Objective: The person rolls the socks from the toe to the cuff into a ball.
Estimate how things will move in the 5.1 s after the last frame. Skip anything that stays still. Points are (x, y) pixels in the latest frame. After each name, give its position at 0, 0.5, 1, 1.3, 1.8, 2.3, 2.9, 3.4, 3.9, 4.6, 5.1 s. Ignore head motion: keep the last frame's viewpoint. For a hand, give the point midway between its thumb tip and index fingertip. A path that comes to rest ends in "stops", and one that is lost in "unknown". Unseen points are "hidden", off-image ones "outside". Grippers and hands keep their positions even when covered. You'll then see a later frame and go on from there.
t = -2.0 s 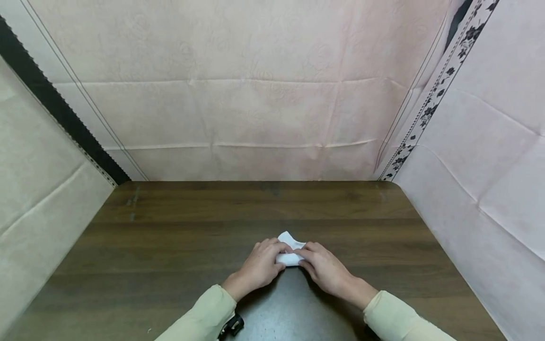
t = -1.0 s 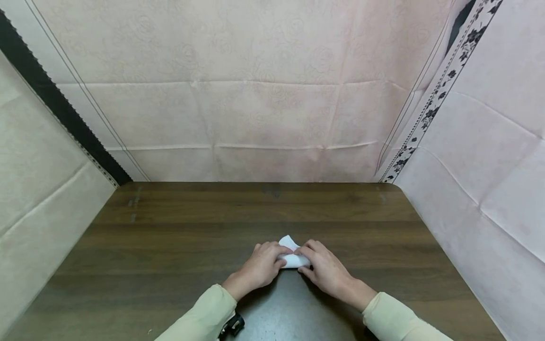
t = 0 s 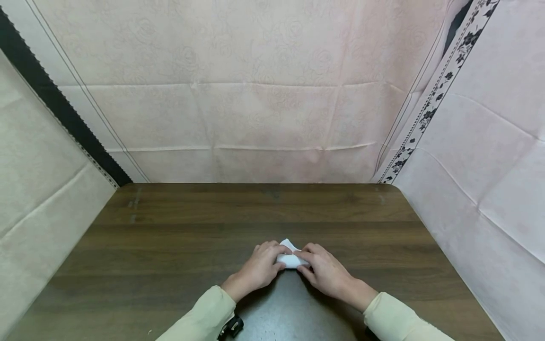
left hand: (288, 260) (287, 260) (288, 262) (287, 263) (287, 263) (287, 261) (287, 257) (287, 252) (285, 244) stops

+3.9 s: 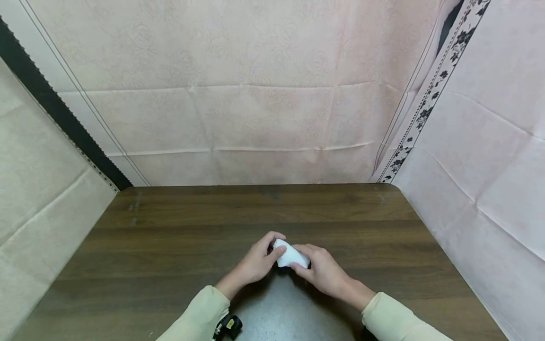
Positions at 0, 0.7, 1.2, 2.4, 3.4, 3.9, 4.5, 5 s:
white socks: (290, 255) (289, 249) (290, 250) (291, 253) (298, 237) (297, 235) (293, 234) (292, 237)
left hand: (284, 244) (284, 243) (282, 244) (278, 252) (279, 253) (285, 238) (282, 232) (282, 230)
right hand: (288, 257) (287, 254) (287, 255) (289, 259) (294, 239) (294, 238) (288, 239) (286, 244)

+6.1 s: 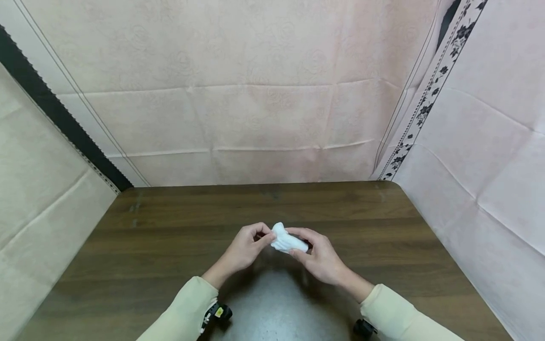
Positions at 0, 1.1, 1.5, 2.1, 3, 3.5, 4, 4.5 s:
white socks: (287, 241) (284, 240) (282, 246) (279, 255) (283, 244) (278, 253) (283, 250) (281, 244)
right hand: (285, 242) (284, 240) (283, 244) (280, 249) (283, 248) (280, 257) (284, 253) (282, 250)

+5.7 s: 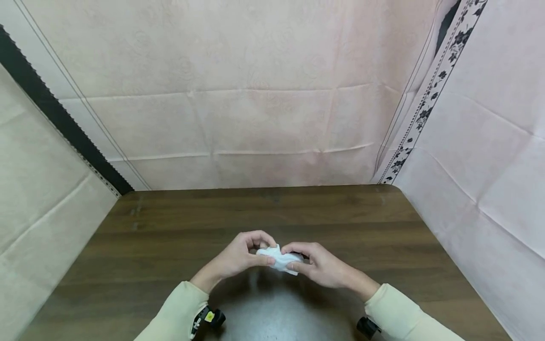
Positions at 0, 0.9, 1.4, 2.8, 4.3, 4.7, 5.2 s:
left hand: (274, 254) (266, 256) (266, 250) (269, 251) (270, 243) (271, 246) (276, 247)

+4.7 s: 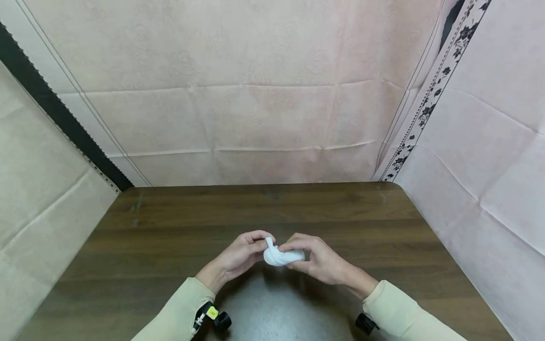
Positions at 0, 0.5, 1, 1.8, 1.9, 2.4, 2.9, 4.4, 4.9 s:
white socks: (282, 256) (283, 258) (285, 240) (284, 251) (283, 252) (280, 259) (285, 246) (278, 249) (279, 250)
right hand: (280, 260) (281, 256) (284, 242) (283, 251) (282, 252) (281, 263) (285, 247) (285, 246) (284, 242)

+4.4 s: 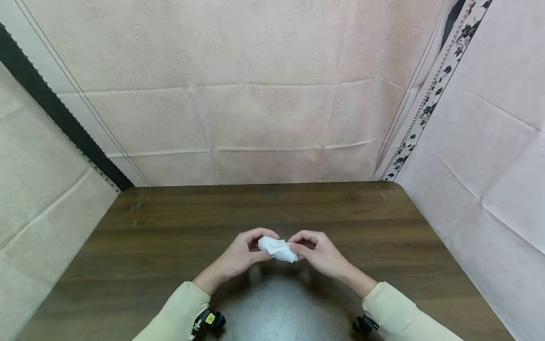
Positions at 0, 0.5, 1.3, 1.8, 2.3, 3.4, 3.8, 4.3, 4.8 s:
white socks: (278, 249) (279, 250) (279, 247) (277, 243) (276, 241) (277, 241) (272, 237) (272, 237) (276, 238)
left hand: (274, 246) (274, 248) (272, 242) (268, 240) (268, 239) (278, 240) (273, 236) stops
right hand: (286, 246) (285, 242) (287, 242) (285, 242) (284, 242) (291, 239) (282, 238) (275, 239) (279, 243)

